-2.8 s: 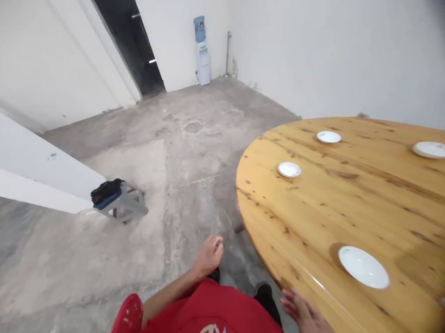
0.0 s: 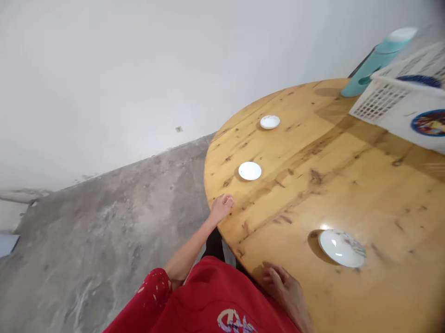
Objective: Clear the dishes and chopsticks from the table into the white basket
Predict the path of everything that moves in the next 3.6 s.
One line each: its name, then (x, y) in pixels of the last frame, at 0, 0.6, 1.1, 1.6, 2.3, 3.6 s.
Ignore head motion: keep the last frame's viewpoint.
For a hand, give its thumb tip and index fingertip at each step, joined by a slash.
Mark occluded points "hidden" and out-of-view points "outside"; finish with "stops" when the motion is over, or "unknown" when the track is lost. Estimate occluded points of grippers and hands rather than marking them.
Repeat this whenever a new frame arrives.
small white dish: (270, 121) (270, 121) (275, 123) (252, 164) (250, 169) (347, 239)

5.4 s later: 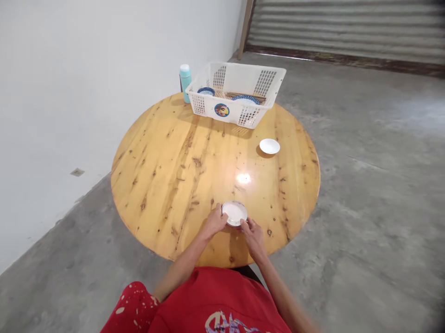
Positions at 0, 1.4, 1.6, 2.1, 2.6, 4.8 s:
small white dish: (234, 213) (350, 220) (353, 203) (339, 166) (294, 147) (272, 150)
right hand: (241, 218)/(238, 220) (379, 229)/(351, 223) (376, 209)/(353, 207) (359, 165)/(343, 170) (307, 141)/(297, 147) (276, 142)/(265, 146)

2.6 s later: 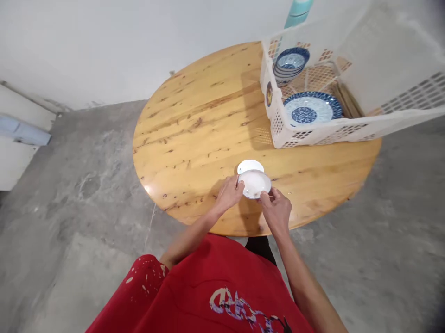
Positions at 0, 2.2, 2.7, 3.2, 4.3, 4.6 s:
small white dish: (254, 184) (249, 171) (247, 173) (279, 188) (390, 36) (357, 23)
left hand: (242, 182)/(244, 182) (238, 172)/(234, 171) (246, 164)/(241, 170) (277, 180)/(266, 182) (396, 41)/(367, 41) (328, 74)/(308, 71)
right hand: (264, 192)/(260, 191) (261, 170)/(256, 165) (255, 169)/(250, 170) unknown

